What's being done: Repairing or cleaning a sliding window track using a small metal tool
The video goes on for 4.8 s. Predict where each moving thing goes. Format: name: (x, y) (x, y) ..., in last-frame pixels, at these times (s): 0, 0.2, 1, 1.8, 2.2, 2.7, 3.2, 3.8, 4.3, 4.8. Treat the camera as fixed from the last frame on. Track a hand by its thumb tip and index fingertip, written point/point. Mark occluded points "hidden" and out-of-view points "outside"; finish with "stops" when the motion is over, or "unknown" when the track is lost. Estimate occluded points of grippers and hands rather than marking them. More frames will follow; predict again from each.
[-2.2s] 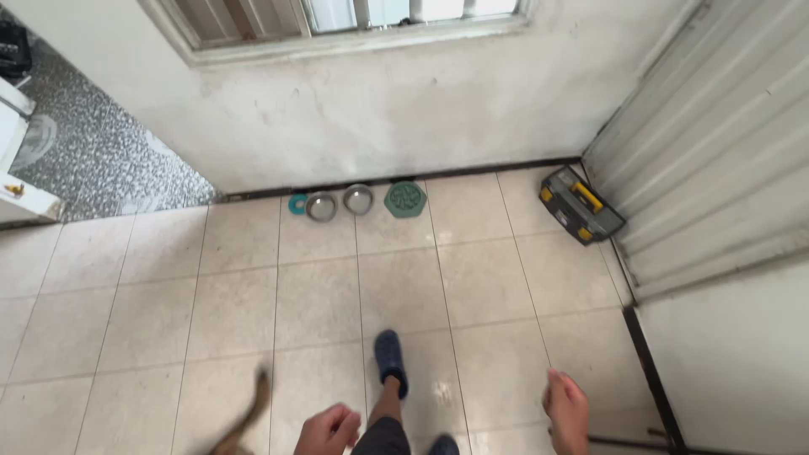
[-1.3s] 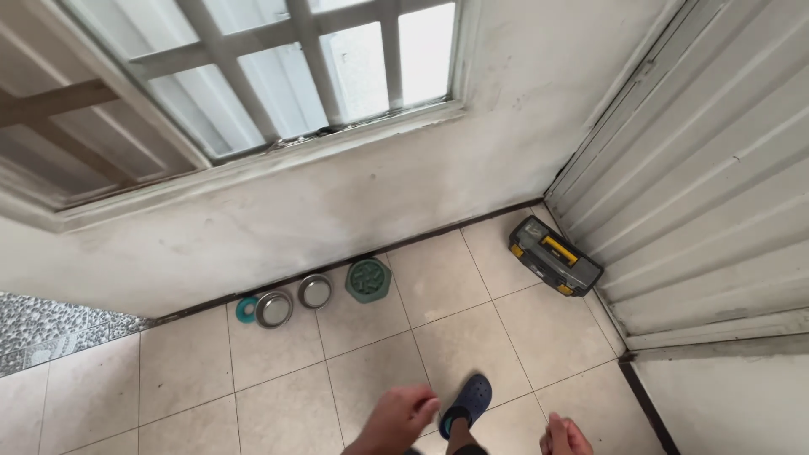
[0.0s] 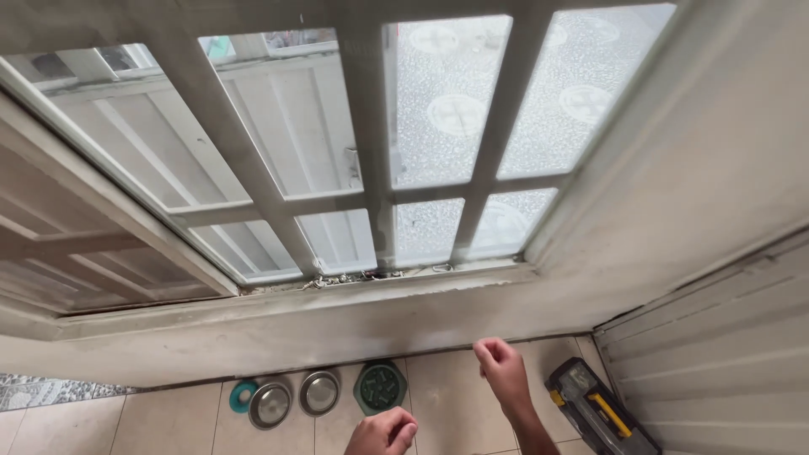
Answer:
silver carabiner with key: hidden hidden hidden (433, 273) (437, 270) (434, 275) (447, 262) (441, 265) stops
left hand: (415, 424)/(413, 431) (403, 396)/(401, 404) (417, 313)/(419, 315) (435, 276)/(441, 276) (438, 273)/(444, 274) (437, 277)/(443, 277) (447, 263)/(448, 261) (442, 266)/(444, 261) stops
right hand: (477, 346)/(475, 354) (456, 290)/(456, 296) (446, 265)/(445, 269) (491, 267)/(491, 263) (496, 266)/(507, 250) (476, 272)/(487, 258) (488, 279)/(487, 272) (505, 252)/(516, 254) (493, 261)/(499, 258) (513, 286)/(516, 284)

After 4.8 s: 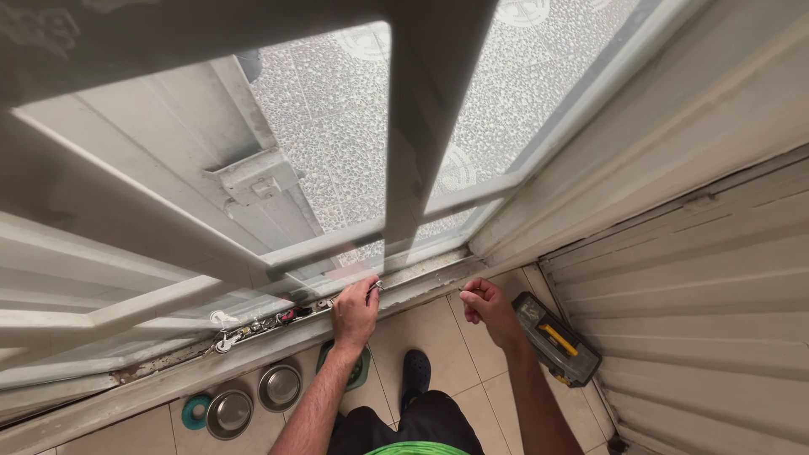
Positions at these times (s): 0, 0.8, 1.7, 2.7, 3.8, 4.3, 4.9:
silver carabiner with key: (374, 287) (384, 282) (391, 279) (389, 279) (391, 280) stops
left hand: (375, 289)/(378, 280) (385, 286)/(384, 274) (394, 281)/(394, 274) (386, 286)/(386, 276) (396, 288)/(392, 279) (444, 286)/(441, 263) (394, 305)/(388, 280)
right hand: (462, 294)/(465, 290) (546, 338)/(535, 346) (560, 335)/(553, 343) (559, 343)/(559, 339) (570, 336)/(567, 341) (477, 302)/(478, 288) (433, 284)/(448, 254)

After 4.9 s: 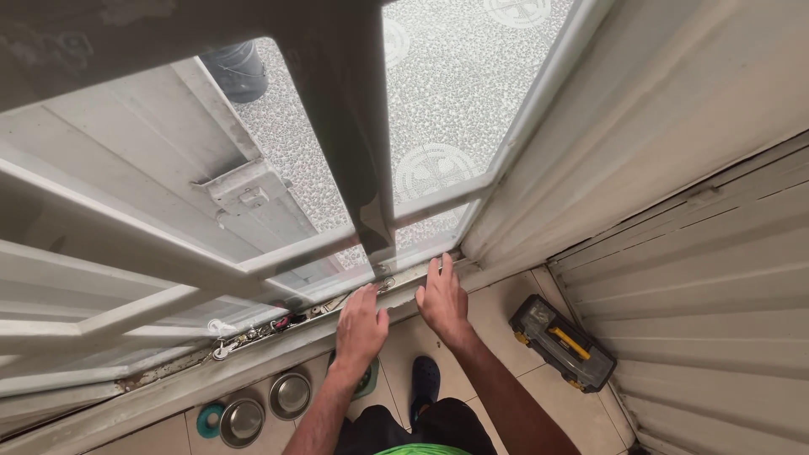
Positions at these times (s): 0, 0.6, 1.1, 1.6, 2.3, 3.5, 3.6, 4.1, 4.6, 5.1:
silver carabiner with key: (384, 286) (384, 286) (355, 308) (312, 359) (284, 387) (321, 353) (341, 335) (387, 323) (394, 321) (393, 320)
left hand: (384, 311)/(379, 287) (378, 309)/(374, 290) (358, 310)/(359, 308) (304, 355)/(305, 352) (281, 388)/(285, 377) (301, 350)/(304, 347) (300, 335)/(305, 337) (321, 314)/(324, 318) (311, 313)/(320, 318) (319, 306)/(326, 311)
right hand: (424, 289)/(438, 260) (401, 285)/(398, 278) (372, 306)/(368, 292) (327, 340)/(319, 335) (292, 382)/(279, 342) (336, 360)/(333, 351) (351, 340)/(350, 335) (392, 312)/(399, 318) (400, 312)/(406, 316) (394, 314)/(398, 311)

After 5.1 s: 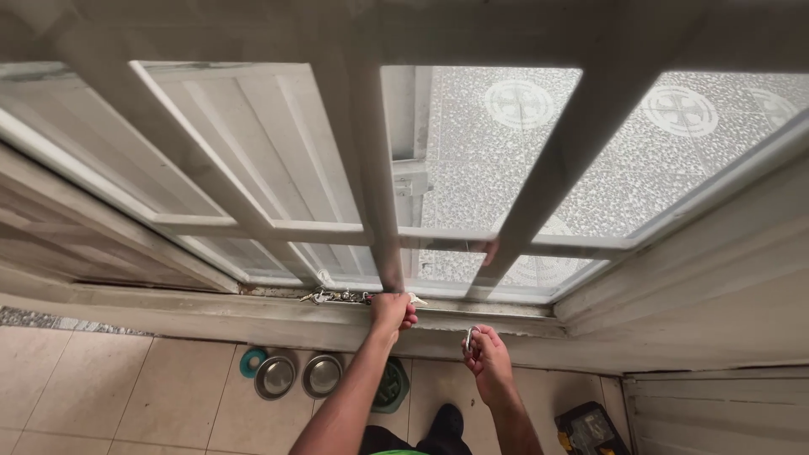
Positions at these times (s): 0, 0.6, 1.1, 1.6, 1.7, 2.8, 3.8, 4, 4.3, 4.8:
silver carabiner with key: (469, 339) (477, 317) (450, 332) hidden hidden hidden hidden hidden (467, 333) hidden
key bunch with black and red fobs: (376, 298) (376, 298) (376, 298) (376, 300) (377, 300) (356, 331) (466, 332) (478, 321) (473, 339) (442, 357)
key bunch with silver clip and colored tags: (322, 297) (322, 297) (322, 297) (322, 297) (322, 297) (322, 297) (317, 296) (318, 298) (325, 304) (417, 325)
left hand: (408, 298)/(412, 304) (439, 301)/(438, 301) (440, 326)/(440, 329) (372, 302)/(363, 300) (373, 300)/(364, 302) (349, 313)/(345, 324) (324, 301)/(309, 288) (324, 301)/(315, 291) (334, 303)/(331, 294) (421, 331)/(420, 319)
right hand: (472, 334)/(476, 333) (476, 320)/(479, 308) (441, 331)/(439, 333) (439, 334)/(435, 331) (440, 334)/(438, 335) (374, 327)/(371, 320) (465, 319)/(469, 327) (482, 311)/(485, 318) (473, 322)/(474, 323) (434, 329)/(434, 318)

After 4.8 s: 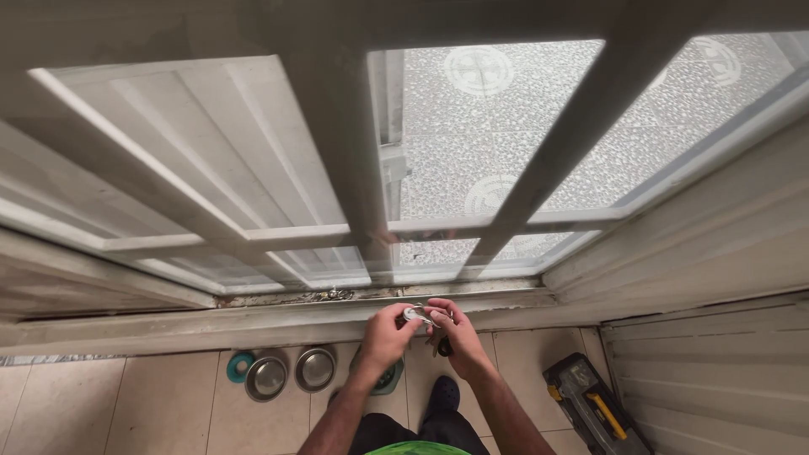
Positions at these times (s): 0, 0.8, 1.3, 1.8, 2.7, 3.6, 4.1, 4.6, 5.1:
key bunch with black and red fobs: (444, 344) (493, 309) (490, 292) (485, 283) stops
key bunch with silver clip and colored tags: (415, 315) (451, 291) stops
small bent metal tool: hidden hidden hidden hidden hidden (400, 296) (402, 295) (466, 310) (502, 301)
left hand: (419, 320)/(415, 307) (450, 289)/(446, 290) (441, 299)/(428, 290) (417, 309)/(410, 298) (385, 301)/(386, 297) (383, 309)/(394, 294) (370, 302)/(372, 306) (375, 313)/(381, 324) (421, 337)/(424, 336)
right hand: (432, 317)/(430, 305) (499, 295)/(490, 294) (510, 282)/(495, 284) (511, 291)/(507, 289) (429, 309)/(427, 300) (412, 309)/(408, 290) (407, 297)/(404, 293) (479, 300)/(482, 296) (515, 301)/(516, 302)

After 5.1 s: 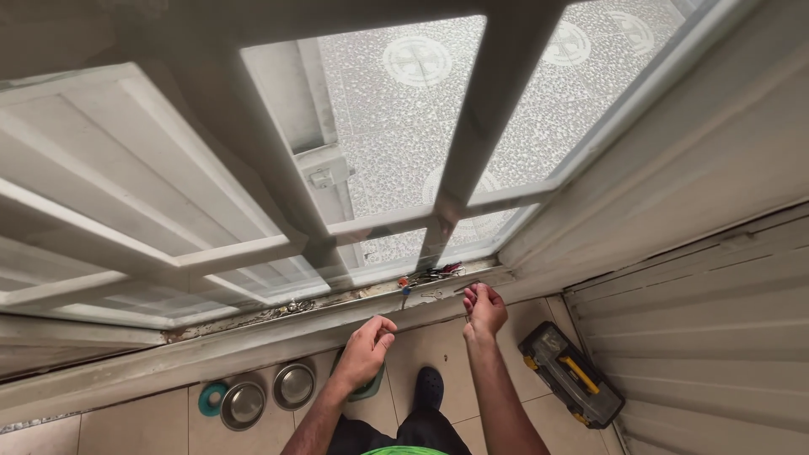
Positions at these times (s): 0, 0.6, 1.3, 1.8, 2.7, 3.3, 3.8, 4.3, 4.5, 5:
left hand: (390, 337)/(394, 336) (409, 324)/(395, 352) (483, 356)/(499, 332) (523, 354)/(520, 330) (362, 327)/(383, 334) (433, 354)/(463, 365) (539, 443)/outside outside outside outside
right hand: (478, 285)/(480, 285) (497, 279)/(510, 275) (514, 327)/(510, 325) (529, 327)/(498, 317) (446, 335)/(437, 338) (431, 396)/(445, 382) outside outside outside outside

